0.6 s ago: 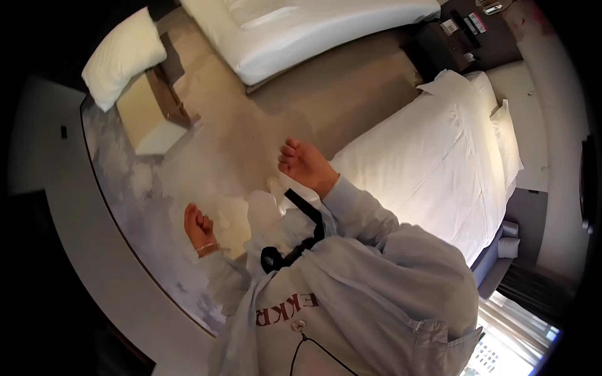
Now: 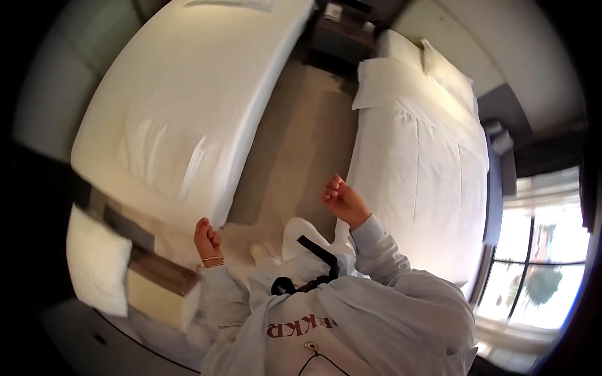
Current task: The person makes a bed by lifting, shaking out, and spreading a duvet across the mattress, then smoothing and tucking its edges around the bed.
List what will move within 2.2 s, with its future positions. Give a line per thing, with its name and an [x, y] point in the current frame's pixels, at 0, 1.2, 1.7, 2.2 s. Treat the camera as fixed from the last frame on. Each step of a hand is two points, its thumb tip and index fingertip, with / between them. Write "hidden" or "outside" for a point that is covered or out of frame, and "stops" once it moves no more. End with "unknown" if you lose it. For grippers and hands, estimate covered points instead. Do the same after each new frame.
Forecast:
white duvet: [421, 174] [421, 174] [387, 148] [390, 123]
left hand: [207, 223]/[207, 220] [351, 51]/[352, 53] [343, 69]/[342, 67] [343, 60]/[346, 60]
right hand: [335, 181]/[340, 181] [375, 96]/[379, 97] [362, 115]/[367, 126] [376, 89]/[371, 95]

